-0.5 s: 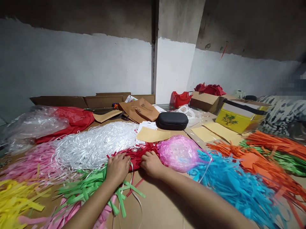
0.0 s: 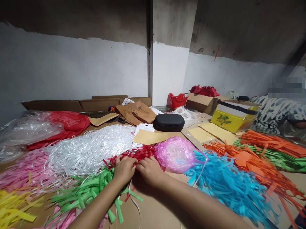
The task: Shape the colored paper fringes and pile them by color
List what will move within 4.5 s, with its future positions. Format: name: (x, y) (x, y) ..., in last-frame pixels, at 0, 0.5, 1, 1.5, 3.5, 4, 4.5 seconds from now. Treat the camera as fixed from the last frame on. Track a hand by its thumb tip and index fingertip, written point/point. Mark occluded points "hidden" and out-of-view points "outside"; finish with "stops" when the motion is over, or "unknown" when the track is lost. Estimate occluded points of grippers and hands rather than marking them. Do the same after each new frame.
red paper fringe sheet: hidden hidden hidden (110, 132) outside outside outside
left hand: (135, 165)/(136, 162) (132, 164)/(131, 163) (130, 158)/(128, 157) (108, 123)/(110, 121) unknown
right hand: (138, 168)/(137, 166) (134, 183)/(138, 175) (130, 185)/(136, 172) (130, 186)/(135, 173) outside outside outside

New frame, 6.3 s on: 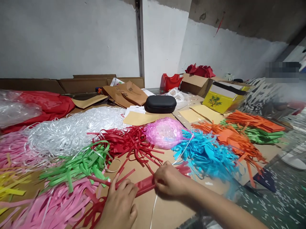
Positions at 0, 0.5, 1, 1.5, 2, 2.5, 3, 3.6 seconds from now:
left hand: (131, 201)/(139, 194) (131, 188)/(131, 196) (129, 187)/(131, 188) (132, 188)/(135, 188) (129, 189)/(127, 192) (135, 190)/(138, 187) (133, 184)/(136, 185) (129, 187)/(127, 191)
right hand: (158, 186)/(158, 188) (152, 179)/(156, 182) (153, 178)/(154, 177) (150, 179)/(148, 176) (152, 176)/(155, 176) (152, 177)/(152, 177) (149, 179)/(148, 176) (152, 173)/(155, 174)

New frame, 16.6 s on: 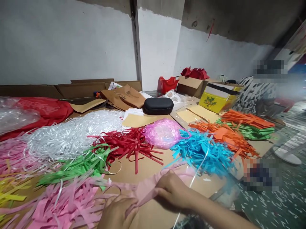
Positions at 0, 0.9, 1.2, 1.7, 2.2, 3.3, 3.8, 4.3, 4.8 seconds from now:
pink paper fringe sheet: (146, 191) (148, 188) (148, 184) (145, 184) (145, 184) (145, 182) (147, 180) stops
left hand: (132, 207)/(137, 205) (134, 190)/(142, 187) (144, 200)/(142, 192) (135, 186)/(135, 196) (135, 183)/(134, 191) (135, 187)/(135, 189) (134, 187)/(141, 185) (137, 183)/(139, 184) (135, 182)/(138, 182)
right hand: (156, 190)/(159, 196) (156, 176)/(154, 170) (157, 182)/(154, 178) (155, 177)/(157, 178) (155, 175)/(156, 176) (153, 176)/(155, 175) (153, 181)/(154, 177) (151, 176)/(151, 176) (155, 174)/(155, 174)

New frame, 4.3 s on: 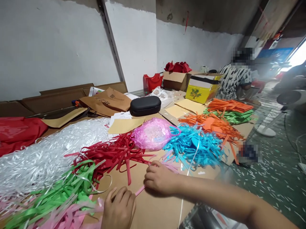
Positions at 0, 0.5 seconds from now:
right hand: (146, 186)/(146, 185) (151, 181)/(150, 181)

